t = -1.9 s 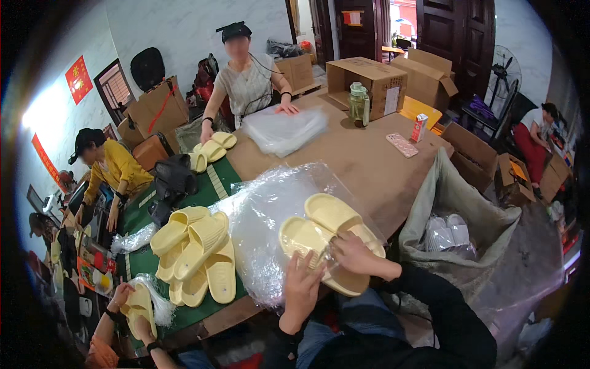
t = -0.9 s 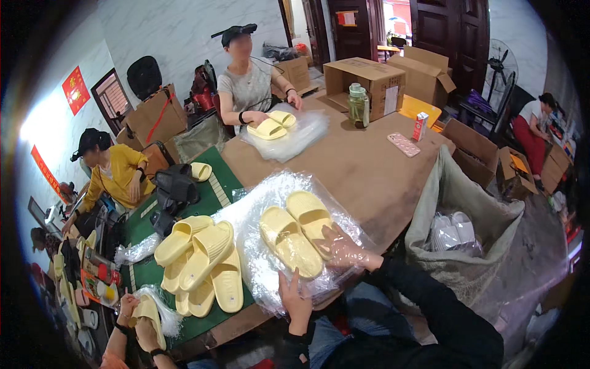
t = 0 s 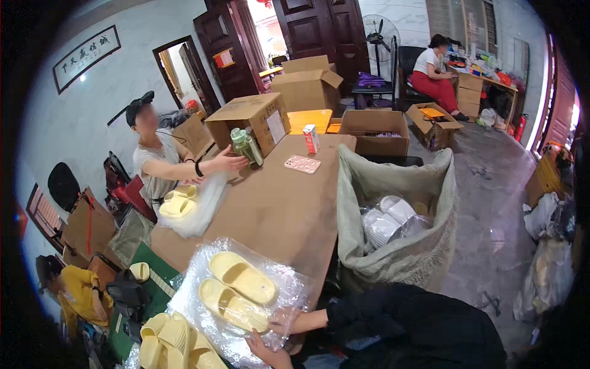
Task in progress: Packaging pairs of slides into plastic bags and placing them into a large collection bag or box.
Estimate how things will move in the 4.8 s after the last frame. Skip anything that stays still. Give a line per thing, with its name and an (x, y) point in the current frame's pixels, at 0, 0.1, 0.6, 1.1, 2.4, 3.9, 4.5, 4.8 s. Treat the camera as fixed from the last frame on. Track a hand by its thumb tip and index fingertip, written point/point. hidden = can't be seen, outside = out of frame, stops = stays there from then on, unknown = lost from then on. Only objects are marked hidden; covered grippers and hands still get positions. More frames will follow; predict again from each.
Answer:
pair of yellow slides: (238, 292) (238, 292) (238, 292) (243, 295) (270, 219) stops
clear plastic bag: (247, 295) (246, 294) (243, 297) (251, 300) (276, 225) stops
left hand: (271, 340)/(254, 331) (272, 342)/(255, 331) (269, 345)/(251, 339) (275, 343)/(266, 337) (295, 332)/(283, 325) outside outside (313, 330)/(294, 305)
right hand: (271, 328)/(270, 324) (272, 329)/(266, 323) (280, 367)/(261, 362) (278, 330)/(247, 323) (271, 303)/(256, 294) (277, 327)/(264, 310) (273, 344)/(256, 329) (260, 346)/(247, 329)

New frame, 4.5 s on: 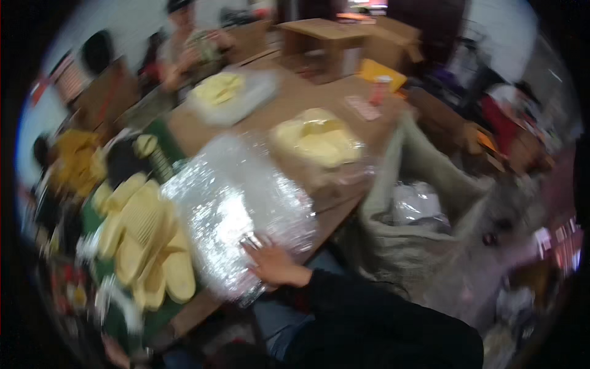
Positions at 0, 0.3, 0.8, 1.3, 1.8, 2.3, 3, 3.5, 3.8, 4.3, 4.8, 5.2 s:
pair of yellow slides: (114, 320) (114, 320) (114, 320) (114, 320) (152, 214) (158, 210) (244, 207) (249, 207) (249, 205) (249, 198) (256, 203) (262, 207)
left hand: (267, 346)/(244, 314) (315, 274)/(305, 238) (249, 233)/(231, 208) (328, 311)/(309, 286) (157, 211)/(135, 196) (156, 207)/(154, 205) (239, 205)/(232, 195) (258, 261)/(247, 251) (267, 263)/(256, 252) (268, 262)/(255, 250) (274, 267)/(255, 255) (279, 273)/(264, 256)
right hand: (253, 269)/(245, 245) (239, 266)/(235, 241) (242, 263)/(237, 241) (256, 264)/(251, 240) (259, 260)/(255, 236) (254, 262)/(248, 238) (260, 265)/(255, 244) (267, 261)/(262, 247) (272, 233)/(275, 229) (241, 213)/(241, 203) (250, 219)/(246, 203) (261, 223)/(253, 205)

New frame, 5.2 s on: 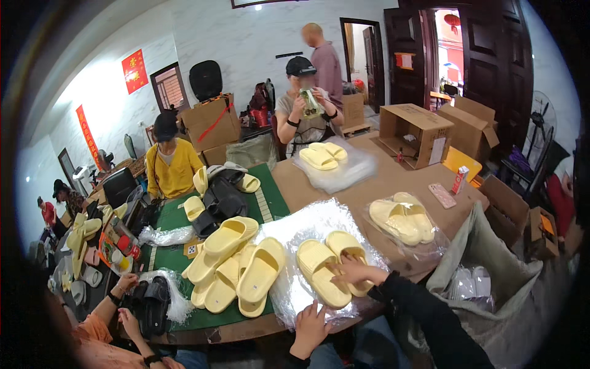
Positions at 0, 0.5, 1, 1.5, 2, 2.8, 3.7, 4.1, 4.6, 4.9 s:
pair of yellow slides: (336, 268) (337, 269) (351, 295) (378, 329) (373, 341) (375, 293) (342, 263) (338, 266) (329, 264) (330, 261)
clear plastic bag: (321, 261) (321, 261) (321, 261) (321, 261) (326, 260) (330, 265) (338, 259) (333, 263) stops
left hand: (333, 323)/(325, 306) (330, 324)/(326, 308) (327, 322)/(328, 310) (326, 320)/(328, 309) (320, 301)/(318, 297) (342, 301)/(344, 286) (352, 318)/(356, 301) (331, 312)/(325, 294) (307, 309)/(297, 295) (310, 307)/(297, 293)
right hand: (332, 280)/(329, 263) (332, 283)/(327, 264) (360, 303)/(356, 293) (397, 340)/(397, 330) (400, 351)/(383, 348) (379, 317)/(376, 304) (362, 287)/(359, 274) (353, 289)/(349, 273) (352, 301)/(345, 278) (351, 292)/(349, 279)

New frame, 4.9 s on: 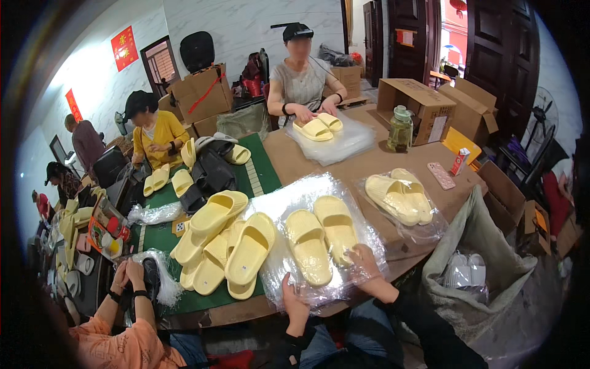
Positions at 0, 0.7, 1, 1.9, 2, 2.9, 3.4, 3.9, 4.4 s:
pair of yellow slides: (323, 239) (320, 231) (320, 231) (322, 239) (322, 239) (330, 228) (336, 217) (393, 163) (391, 176)
clear plastic bag: (323, 242) (322, 240) (323, 241) (321, 245) (321, 245) (330, 246) (344, 223) (395, 176) (394, 187)
left hand: (302, 288)/(288, 273) (305, 288)/(295, 274) (305, 288)/(296, 275) (328, 293)/(323, 280) (331, 294)/(328, 281) (337, 295)/(335, 281) (328, 300)/(327, 287) stops
right hand: (344, 272)/(342, 258) (327, 292)/(324, 276) (324, 312)/(317, 299) (336, 287)/(325, 259) (341, 280)/(327, 258) (360, 251)/(359, 237) (378, 212)/(376, 209) (410, 189)/(404, 177) (375, 235)/(371, 217)

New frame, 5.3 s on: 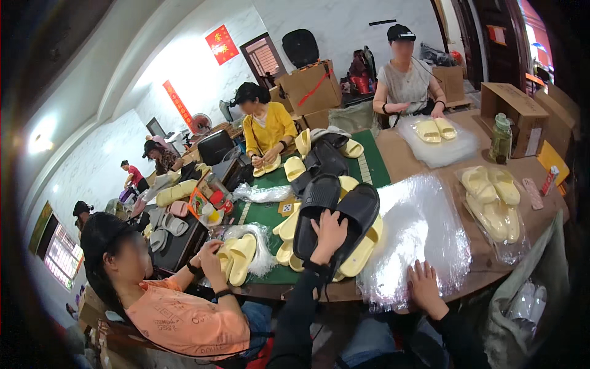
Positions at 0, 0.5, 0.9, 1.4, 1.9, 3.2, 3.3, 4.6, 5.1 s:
pair of black slides: (336, 220) (416, 250) (415, 251) (414, 251) (417, 249) (437, 297) (441, 295) (427, 253) (428, 238)
clear plastic bag: (415, 240) (415, 240) (415, 240) (415, 240) (415, 240) (423, 231) (423, 231) (424, 240) (425, 241)
left hand: (349, 222)/(340, 217) (421, 261)/(407, 244) (425, 259)/(422, 239) (400, 291)/(395, 275) (402, 293)/(391, 272) (396, 283)/(400, 260) (394, 283)/(399, 260) (394, 294)/(384, 275) (396, 295)/(398, 275)
right hand: (410, 283)/(411, 267) (408, 285)/(412, 265) (408, 291)/(411, 270) (410, 290)/(410, 277) (414, 273)/(415, 256) (450, 317)/(442, 311) (451, 313)/(445, 306) (421, 275)/(424, 256) (417, 252)/(427, 232)

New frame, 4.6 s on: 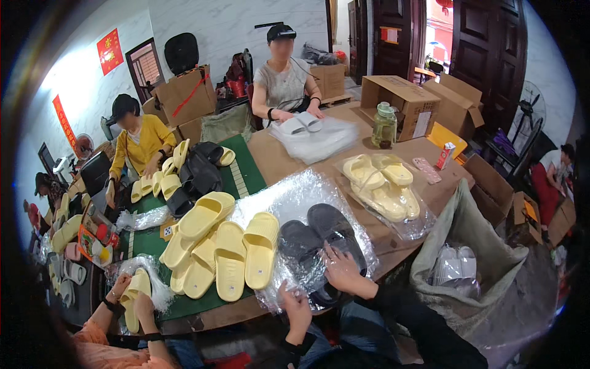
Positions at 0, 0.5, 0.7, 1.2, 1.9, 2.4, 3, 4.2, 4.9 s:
pair of black slides: (323, 249) (319, 234) (320, 234) (320, 234) (316, 229) (320, 226) (332, 237) (377, 174) (374, 172)
clear plastic bag: (313, 240) (315, 241) (316, 242) (317, 241) (316, 240) (317, 239) (338, 245) (381, 185) (378, 183)
left hand: (303, 297)/(284, 281) (306, 297)/(299, 277) (308, 296)/(300, 277) (305, 296)/(300, 277) (305, 295)/(300, 278) (310, 288)/(310, 286) (330, 297)/(326, 282) (322, 301)/(316, 283) (274, 276)/(268, 262)
right hand: (324, 272)/(321, 252) (312, 250)/(316, 228) (323, 268)/(323, 238) (333, 282)/(330, 251) (355, 259)/(352, 239) (322, 295)/(317, 270) (350, 268)/(341, 250) (377, 208)/(370, 195) (327, 273)/(320, 264)

